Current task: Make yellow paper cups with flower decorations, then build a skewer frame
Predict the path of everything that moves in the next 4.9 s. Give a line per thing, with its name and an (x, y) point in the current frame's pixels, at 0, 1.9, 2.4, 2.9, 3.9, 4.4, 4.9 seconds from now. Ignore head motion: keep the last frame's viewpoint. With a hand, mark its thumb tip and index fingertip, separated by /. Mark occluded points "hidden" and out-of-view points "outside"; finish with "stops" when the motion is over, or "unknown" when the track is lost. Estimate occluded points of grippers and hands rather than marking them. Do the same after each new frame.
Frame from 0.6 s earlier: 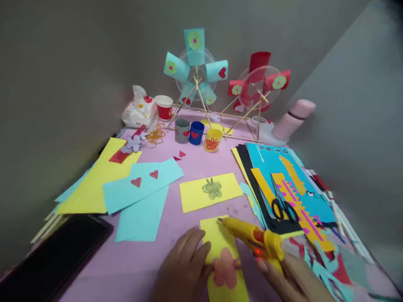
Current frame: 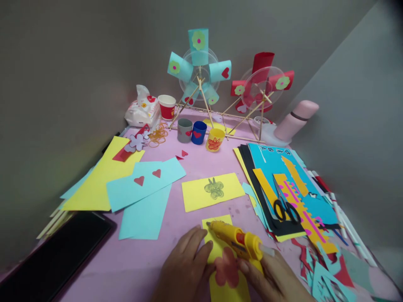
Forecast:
yellow hot glue gun: hidden hidden (378, 292) (373, 298) outside stops
yellow paper with pink flower cutout: (224, 258) (224, 258) (224, 258) (224, 258) (230, 276) (246, 278) outside

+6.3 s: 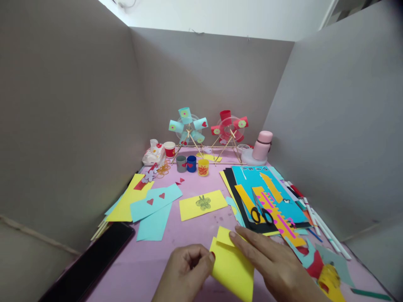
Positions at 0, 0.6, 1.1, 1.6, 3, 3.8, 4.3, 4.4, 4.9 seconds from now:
yellow paper with pink flower cutout: (232, 264) (232, 264) (233, 265) (233, 265) (234, 266) (229, 256) (230, 255) (228, 250) (226, 247)
left hand: (216, 253)/(209, 277) (215, 253)/(211, 276) (217, 256)/(214, 277) (217, 255)/(217, 276) (220, 246)/(220, 264) (213, 236)/(208, 263) (213, 235)/(211, 259) (212, 234)/(212, 258) (209, 233)/(210, 253)
right hand: (257, 255)/(232, 237) (257, 260)/(236, 239) (255, 265)/(229, 241) (256, 262)/(231, 242) (255, 261)/(231, 242) (259, 258)/(242, 239) (258, 267)/(241, 246) (260, 264)/(241, 248) (258, 257)/(239, 245)

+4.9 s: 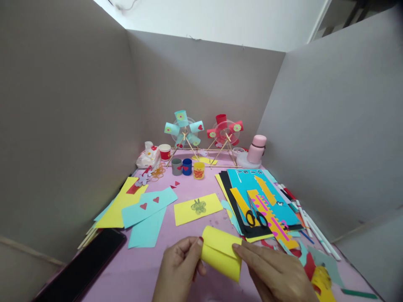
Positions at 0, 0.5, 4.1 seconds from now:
yellow paper with pink flower cutout: (222, 253) (219, 249) (221, 236)
left hand: (205, 238)/(206, 259) (203, 239)/(206, 256) (202, 242)/(210, 251)
right hand: (254, 262)/(236, 250) (241, 254)/(234, 241) (236, 239)/(230, 249)

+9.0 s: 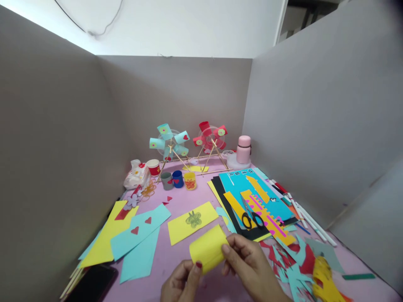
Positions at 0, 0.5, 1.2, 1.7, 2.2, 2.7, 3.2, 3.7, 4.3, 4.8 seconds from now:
yellow paper with pink flower cutout: (209, 249) (214, 249) (212, 251) (212, 249) (214, 255) (220, 252) (219, 262) (214, 261) (216, 255) (217, 255)
right hand: (222, 244)/(221, 258) (226, 258)/(221, 247) (229, 236)/(221, 233) (223, 242)/(223, 246) (222, 230)/(226, 242) (217, 238)/(219, 248) (224, 228)/(219, 236) (221, 250)/(217, 235) (220, 242)/(216, 238) (217, 260)/(216, 264)

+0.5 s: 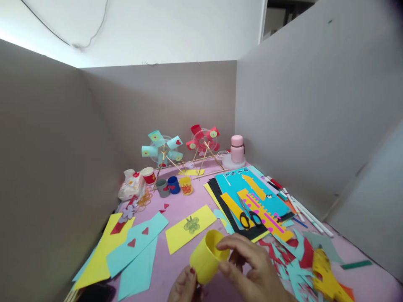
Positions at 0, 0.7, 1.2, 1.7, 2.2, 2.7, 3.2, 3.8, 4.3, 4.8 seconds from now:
yellow paper with pink flower cutout: (209, 256) (210, 257) (210, 255) (211, 262) (217, 258) (215, 269) (210, 268) (212, 262) (213, 262) (214, 266)
right hand: (221, 264)/(217, 253) (226, 240)/(219, 237) (221, 247)/(221, 251) (219, 235)/(224, 247) (215, 243)/(218, 254) (220, 233)/(217, 241) (217, 256)/(214, 240) (217, 248)/(214, 243) (215, 267)/(214, 271) (220, 267)/(214, 269)

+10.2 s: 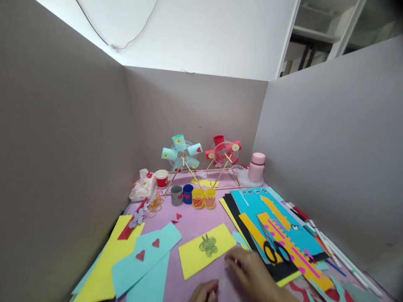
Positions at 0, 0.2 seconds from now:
right hand: (228, 256)/(225, 263) (232, 301)/outside

